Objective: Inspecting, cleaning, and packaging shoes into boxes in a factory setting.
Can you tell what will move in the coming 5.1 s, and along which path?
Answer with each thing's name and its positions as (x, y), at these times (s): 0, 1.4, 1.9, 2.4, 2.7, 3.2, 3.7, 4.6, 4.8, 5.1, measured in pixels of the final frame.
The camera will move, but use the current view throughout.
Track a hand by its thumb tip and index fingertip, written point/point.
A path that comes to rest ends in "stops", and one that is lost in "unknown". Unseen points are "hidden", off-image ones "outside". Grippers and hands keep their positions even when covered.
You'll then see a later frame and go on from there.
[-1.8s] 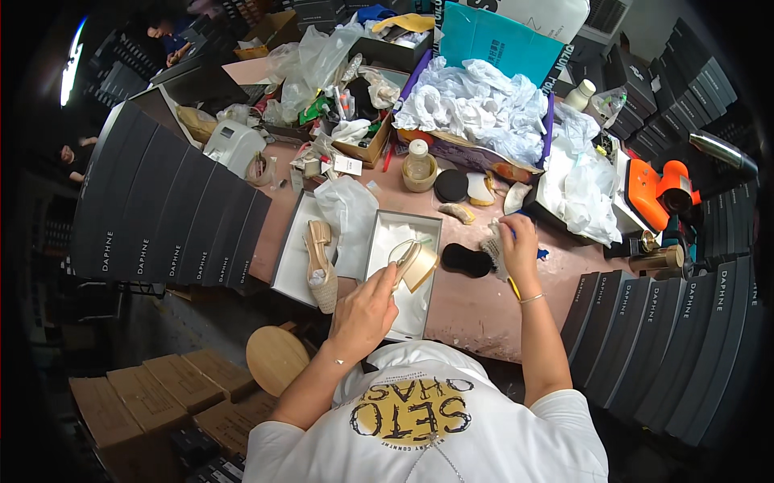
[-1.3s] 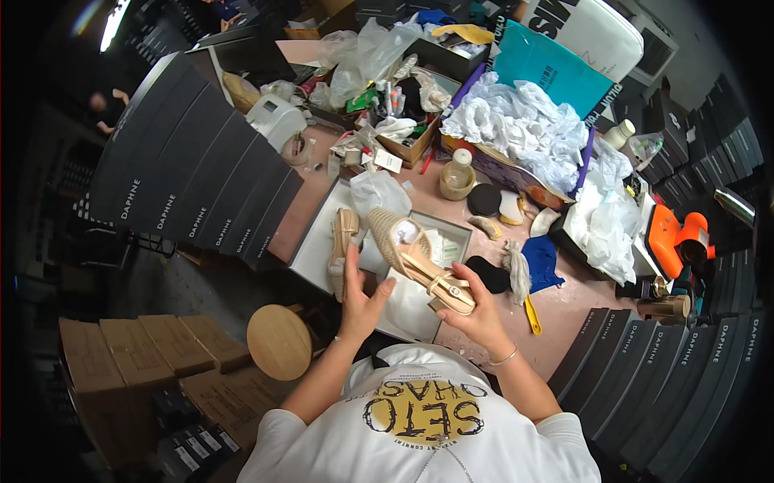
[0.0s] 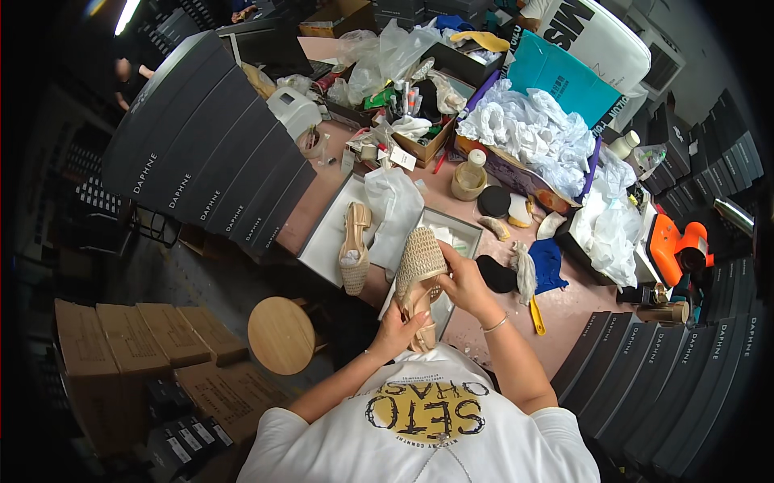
beige woven sandal: (418, 280) (504, 295) (507, 310) (498, 314) (496, 327) (470, 340) (411, 301) (453, 326) (482, 339) (524, 353)
white shoe dust bag: hidden (426, 297) (424, 290) (423, 286) (425, 284) (432, 286) (382, 288) (405, 331) (426, 334) (448, 338)
left hand: (426, 313)/(418, 290) (427, 255)/(424, 237) (438, 247)/(438, 236) (424, 252)/(423, 239) (421, 257)/(422, 247) (436, 288)/(439, 277) (364, 308)/(366, 334) (398, 302)/(391, 296) (416, 303)/(410, 300) (437, 311)/(430, 310)
right hand: (435, 279)/(432, 240) (492, 326)/(494, 307) (495, 339)/(498, 322) (488, 345)/(485, 332) (482, 350)/(481, 337) (454, 362)/(454, 347) (408, 317)/(399, 311) (468, 348)/(442, 341) (496, 359)/(471, 352) (538, 369)/(512, 364)

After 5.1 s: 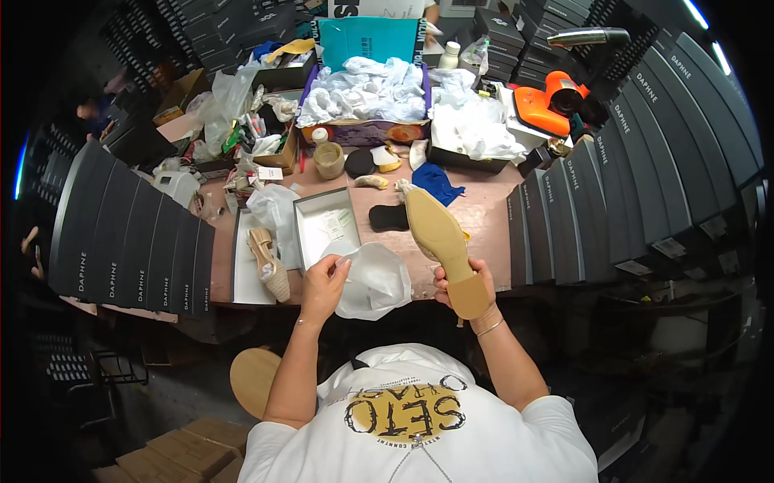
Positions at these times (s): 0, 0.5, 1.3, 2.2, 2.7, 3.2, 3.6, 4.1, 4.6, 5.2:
beige woven sandal: (445, 251) (404, 265) hidden (334, 291) (317, 284) (321, 284) (325, 279) (330, 273) (328, 290) (321, 279)
white shoe dust bag: (373, 280) (359, 278) (332, 255) (330, 236) (323, 226) (316, 237) (307, 238) (297, 243) (295, 235) (288, 243)
left hand: (347, 261)/(344, 266) (334, 252)/(334, 250) (329, 321)/(335, 310) (304, 234)/(332, 239) (298, 232)/(326, 228) (291, 241)/(310, 238) (305, 254)/(303, 246) (291, 242)/(289, 226) (324, 275)/(316, 243) (279, 262)/(282, 240)
right hand: (470, 257)/(441, 266) (440, 273)/(403, 286) (343, 243)/(335, 233) (331, 275)/(332, 280) (340, 258)/(327, 258) (315, 297)/(321, 268) (312, 297)/(311, 276) (352, 261)/(334, 263) (331, 269)/(323, 269) (345, 266)/(326, 265)

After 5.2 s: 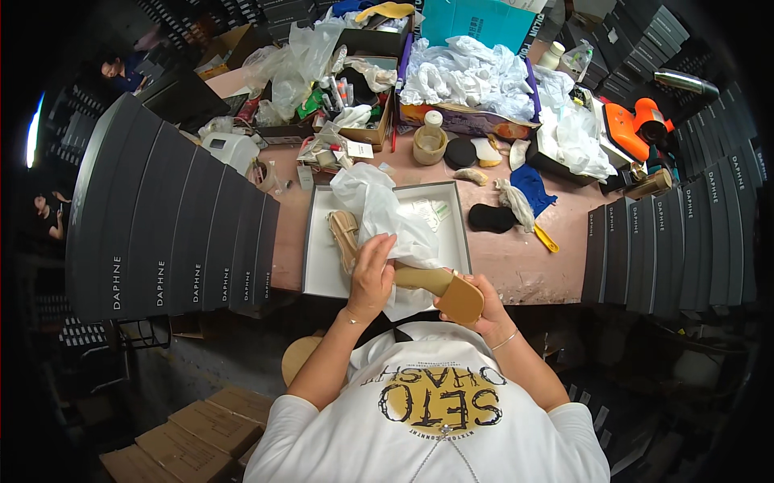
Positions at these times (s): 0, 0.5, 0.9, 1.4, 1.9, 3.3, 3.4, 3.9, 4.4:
beige woven sandal: (345, 242) (345, 242) (345, 242) (345, 242) (345, 242) (345, 242) (351, 251) (344, 269) (426, 268)
white shoe dust bag: (399, 244) (449, 225) (454, 248) (434, 245) (459, 223) (447, 240) (425, 252) (414, 249) (426, 246)
left hand: (386, 264)/(395, 241) (450, 292)/(460, 278) (445, 310)/(457, 299) (379, 215)/(372, 201) (458, 310)/(455, 323) (392, 271)/(374, 241) (360, 258)/(334, 245) (353, 275)/(351, 255) (339, 208)/(332, 200)
right hand: (465, 277)/(441, 272) (457, 259)/(440, 243) (460, 265)/(453, 246) (439, 279)/(435, 250) (445, 252)/(445, 228) (443, 266)/(448, 247) (428, 276)/(438, 250) (408, 287)/(403, 243) (451, 300)/(444, 269)

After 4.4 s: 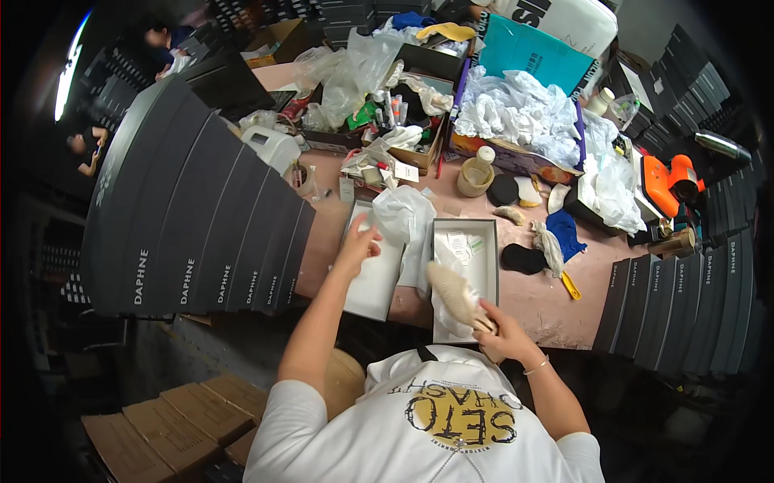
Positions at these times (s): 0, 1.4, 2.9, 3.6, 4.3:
beige woven sandal: (463, 308) (446, 419) hidden hidden hidden
white shoe dust bag: (405, 223) (427, 310) (458, 481) (453, 456) (595, 403)
left hand: (378, 228)/(370, 217) (424, 335)/(437, 315) outside (436, 480)/(442, 451) (570, 427)/(577, 401)
right hand: (476, 337)/(474, 305) (483, 364)/(463, 339) (494, 443)/(484, 430) (443, 462)/(436, 451) unknown

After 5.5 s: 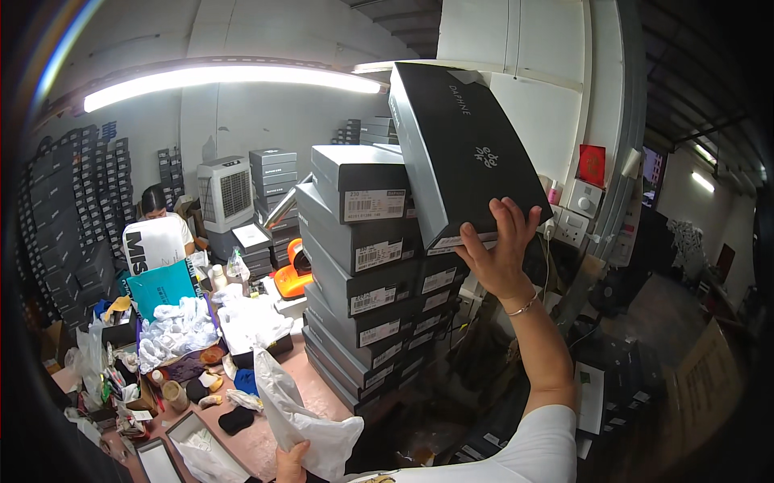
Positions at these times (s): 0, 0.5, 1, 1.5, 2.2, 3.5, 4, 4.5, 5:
white shoe dust bag: (302, 420) (310, 412) outside (224, 455) (212, 452) hidden hidden hidden hidden
gray shoebox base with white interior: (208, 450) (208, 450) (208, 450) (208, 450) (208, 450) (217, 468) (226, 478) (190, 303) (352, 138)
gray shoebox lid with white interior: (158, 464) (158, 464) (158, 464) (158, 464) (158, 465) (213, 461) (220, 470) (177, 271) (351, 108)
dark gray Daphne shoebox: (467, 155) (400, 137) hidden hidden hidden hidden (426, 138) stops
left hand: (305, 443)/(303, 434) (320, 439)/(308, 424) outside/(273, 459) (214, 453)/(226, 450) outside outside outside (156, 385)/(172, 341) (323, 172)/(300, 142)
right hand: (460, 236)/(454, 225) (456, 153)/(460, 99) (334, 482)/(297, 462) (229, 463)/(226, 457) (238, 457)/(234, 442) (224, 456)/(237, 460) outside/(249, 467) (252, 366)/(269, 287) (378, 232)/(388, 198)

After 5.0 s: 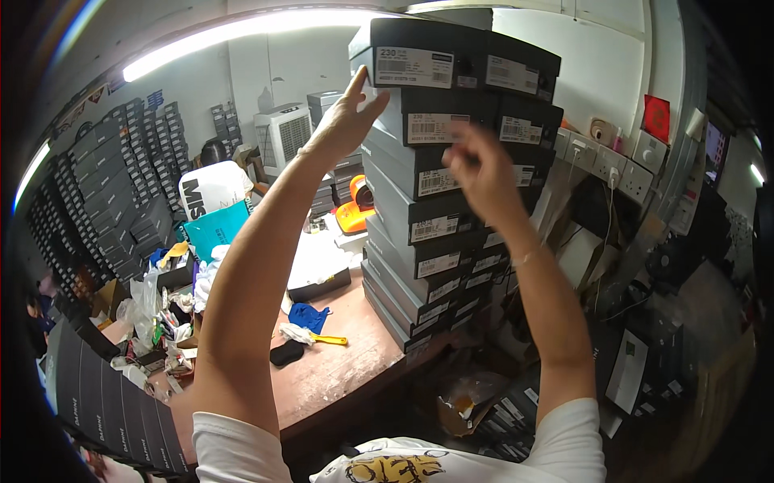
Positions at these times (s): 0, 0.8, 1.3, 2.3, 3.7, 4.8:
gray shoebox base with white interior: (417, 63) (383, 60) hidden hidden hidden hidden
gray shoebox lid with white interior: (414, 34) (375, 35) hidden hidden hidden hidden
dark gray Daphne shoebox: (66, 380) (66, 380) (66, 380) (209, 411) (246, 402) (239, 398)
blue cloth: (308, 318) (308, 318) (308, 318) (308, 318) (281, 279) (229, 353)
left hand: (389, 95)/(363, 70) (263, 465)/(254, 450) (251, 478)/(241, 468) (206, 438)/(220, 423) (243, 425)/(240, 426) (248, 427)/(244, 428)
right hand: (446, 154)/(457, 121) (223, 390)/(205, 371) unknown

